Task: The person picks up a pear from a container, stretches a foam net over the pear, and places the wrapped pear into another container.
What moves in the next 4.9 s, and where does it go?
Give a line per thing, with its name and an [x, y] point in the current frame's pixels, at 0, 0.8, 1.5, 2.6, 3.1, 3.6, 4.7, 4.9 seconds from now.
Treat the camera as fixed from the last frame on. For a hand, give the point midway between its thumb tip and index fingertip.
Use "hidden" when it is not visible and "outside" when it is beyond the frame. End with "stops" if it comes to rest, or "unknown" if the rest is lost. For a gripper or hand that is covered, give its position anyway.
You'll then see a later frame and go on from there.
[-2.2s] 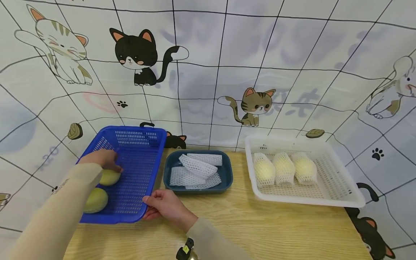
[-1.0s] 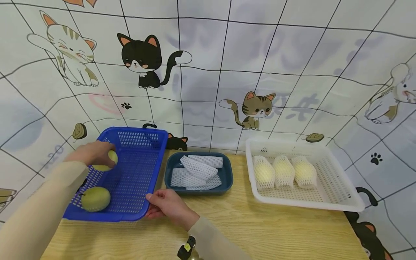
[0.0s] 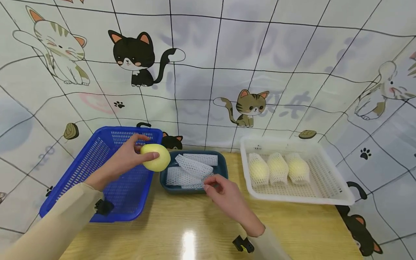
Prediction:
yellow pear: [155, 157] [202, 206] [202, 224] [204, 227] stops
left hand: [156, 147] [205, 196] [208, 211] [202, 210] [193, 192] stops
right hand: [207, 186] [226, 194] [221, 207] [218, 207] [208, 172] [204, 158] [219, 157] [220, 155]

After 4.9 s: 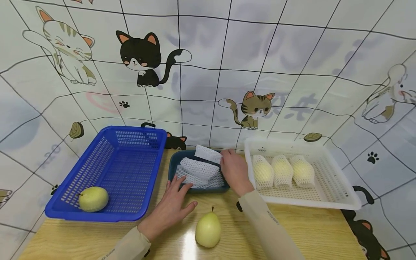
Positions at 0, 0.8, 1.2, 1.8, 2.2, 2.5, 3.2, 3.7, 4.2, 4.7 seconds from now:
white foam net sleeve: [209, 155] [215, 174] [215, 185] [213, 186] [213, 179] [212, 178] [217, 185] [216, 190] [214, 192] [215, 195]
left hand: [197, 194] [194, 181] [199, 179] [199, 184] [203, 184] [212, 189] [214, 192] [206, 188] [200, 183] [202, 181]
right hand: [224, 156] [233, 174] [233, 179] [231, 181] [218, 192] [218, 188] [226, 185] [230, 184] stops

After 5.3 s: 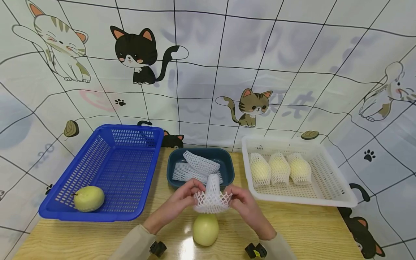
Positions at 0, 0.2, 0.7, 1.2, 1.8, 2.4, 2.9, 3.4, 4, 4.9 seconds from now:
yellow pear: [205, 229] [205, 229] [205, 229] [205, 229] [205, 229] [205, 229] [206, 231] [205, 230] [206, 231] [208, 219]
white foam net sleeve: [213, 196] [213, 196] [214, 193] [214, 195] [212, 202] [212, 206] [209, 212] [209, 212] [208, 213] [210, 205]
left hand: [204, 196] [205, 200] [205, 204] [204, 204] [203, 209] [201, 217] [201, 232] [208, 227] [207, 227] [209, 218]
right hand: [229, 202] [230, 205] [229, 207] [226, 209] [223, 216] [213, 230] [215, 232] [214, 229] [212, 227] [217, 220]

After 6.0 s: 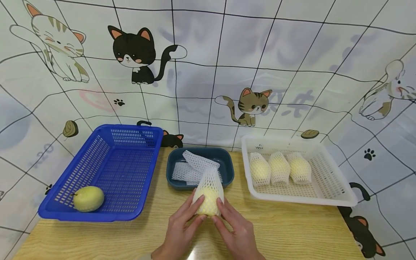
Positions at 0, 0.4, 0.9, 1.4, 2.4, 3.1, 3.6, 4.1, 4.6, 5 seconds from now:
yellow pear: [209, 201] [207, 196] [210, 199] [206, 204] [206, 196] [211, 197] [211, 196] [212, 196] [220, 197] [225, 197]
white foam net sleeve: [209, 193] [208, 188] [210, 192] [206, 196] [207, 195] [211, 195] [212, 195] [212, 195] [220, 195] [225, 196]
left hand: [207, 208] [201, 199] [204, 198] [207, 201] [207, 198] [208, 200] [205, 198] [205, 201] [202, 198] [198, 193]
right hand: [218, 211] [220, 205] [220, 199] [218, 203] [217, 219] [224, 192] [222, 192] [219, 191] [225, 190] [233, 190]

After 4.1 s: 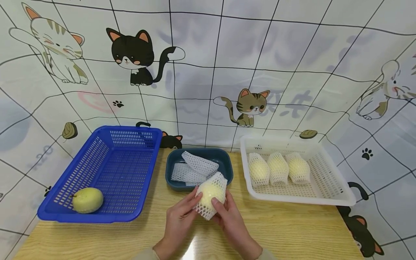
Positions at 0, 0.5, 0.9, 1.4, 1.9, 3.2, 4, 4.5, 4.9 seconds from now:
yellow pear: [211, 196] [218, 197] [224, 198] [271, 183] [314, 170] [313, 181] [310, 185] [318, 188] [318, 188]
white foam net sleeve: [211, 195] [218, 196] [224, 196] [270, 182] [314, 169] [313, 178] [309, 184] [318, 186] [318, 186]
left hand: [204, 202] [201, 199] [197, 193] [191, 190] [186, 186] [183, 187] [182, 188] [180, 187] [173, 187]
right hand: [218, 192] [224, 190] [232, 190] [276, 176] [321, 166] [318, 185] [306, 175] [276, 183] [260, 187]

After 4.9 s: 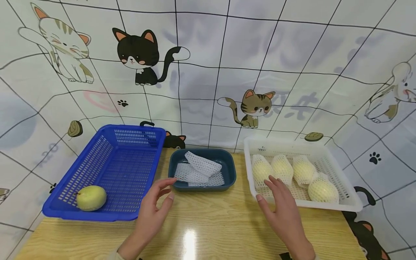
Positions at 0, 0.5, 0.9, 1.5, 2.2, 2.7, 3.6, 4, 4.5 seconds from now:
yellow pear: [92, 198] [92, 198] [92, 198] [92, 198] [93, 199] [93, 193] [93, 183] [99, 174] [129, 179]
left hand: [175, 187] [132, 179] [104, 170] [104, 175] [100, 184] unknown
right hand: [263, 189] [215, 202] [176, 209] [153, 202] [144, 204] [145, 204] [146, 203] [156, 198] [196, 191]

